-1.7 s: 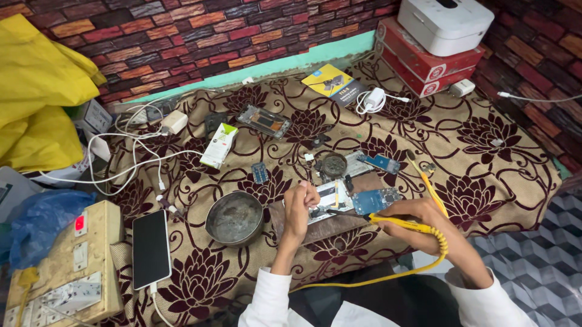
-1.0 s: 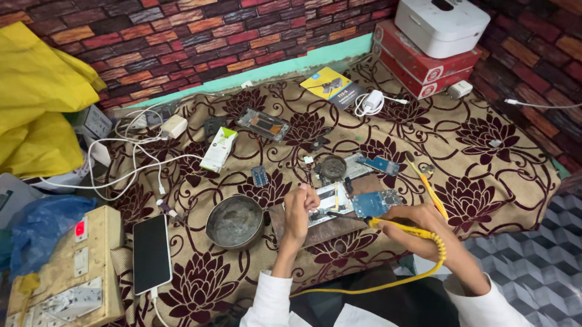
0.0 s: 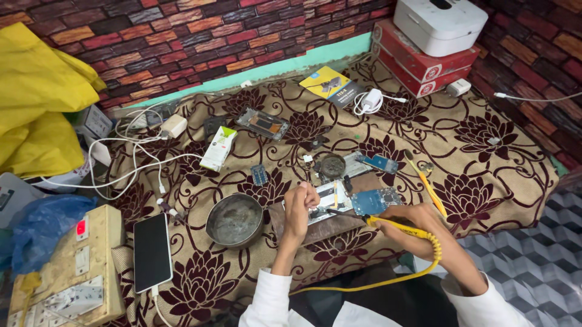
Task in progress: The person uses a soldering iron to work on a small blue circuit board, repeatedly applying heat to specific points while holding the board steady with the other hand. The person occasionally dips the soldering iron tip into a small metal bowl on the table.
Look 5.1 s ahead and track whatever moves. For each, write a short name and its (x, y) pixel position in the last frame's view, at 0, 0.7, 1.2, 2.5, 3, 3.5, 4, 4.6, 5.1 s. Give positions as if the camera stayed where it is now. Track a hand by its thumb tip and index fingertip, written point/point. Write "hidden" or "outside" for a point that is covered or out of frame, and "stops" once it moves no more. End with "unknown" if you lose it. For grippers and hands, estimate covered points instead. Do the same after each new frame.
yellow soldering iron: (380, 221) (380, 221) (383, 215) (382, 210) (381, 207) (379, 204) (377, 202) (370, 213) (377, 220)
white opened phone frame: (326, 203) (326, 203) (327, 202) (316, 203) (316, 203) (313, 204) (312, 205) stops
small silver screwdriver: (305, 193) (305, 194) (304, 193) (307, 189) (307, 189) (306, 188) (301, 190) (293, 190) (296, 180)
left hand: (303, 183)/(302, 203) (303, 184)/(304, 204) (302, 183)/(304, 201) (306, 179)/(305, 197) (305, 177)/(306, 196) (306, 176)/(306, 195) (298, 177)/(300, 197) (289, 178)/(289, 198) (292, 165)/(293, 183)
right hand: (384, 227)/(380, 222) (380, 222)/(380, 227) (386, 214)/(387, 222) (384, 209)/(383, 213) (383, 207)/(381, 210) (380, 204)/(377, 204) (379, 203)/(378, 204) (372, 213)/(370, 212) (380, 221)/(382, 222)

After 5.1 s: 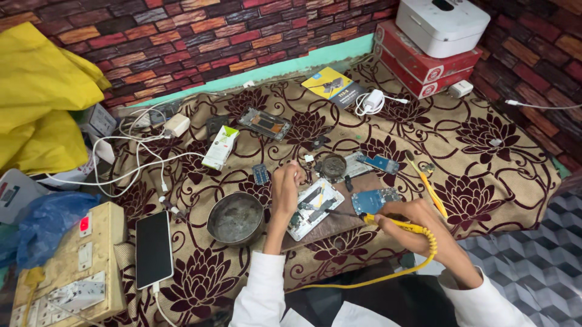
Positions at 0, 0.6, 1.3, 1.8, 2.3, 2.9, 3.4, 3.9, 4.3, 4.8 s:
yellow soldering iron: (376, 219) (377, 237) (367, 228) (365, 225) (364, 226) (364, 226) (364, 226) (362, 225) (362, 225) (366, 228)
white opened phone frame: (313, 208) (318, 215) stops
small silver screwdriver: (296, 179) (302, 181) (294, 196) (299, 198) stops
left hand: (292, 164)/(293, 182) (302, 169)/(303, 186) (294, 185)/(294, 203) (297, 186)/(299, 205) stops
right hand: (379, 220)/(381, 221) (378, 240)/(379, 240) (366, 229)/(364, 225) (368, 226)/(364, 224) (366, 226)/(367, 226) (366, 225)/(364, 223) (365, 225)/(365, 227) stops

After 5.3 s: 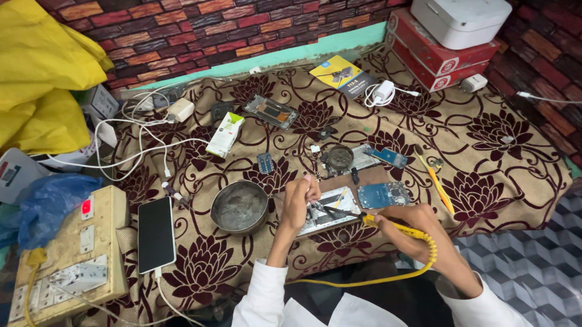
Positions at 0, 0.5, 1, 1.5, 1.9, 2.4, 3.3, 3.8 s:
small silver screwdriver: (307, 191) (307, 191) (307, 191) (307, 191) (307, 191) (307, 190) (300, 190) (294, 190)

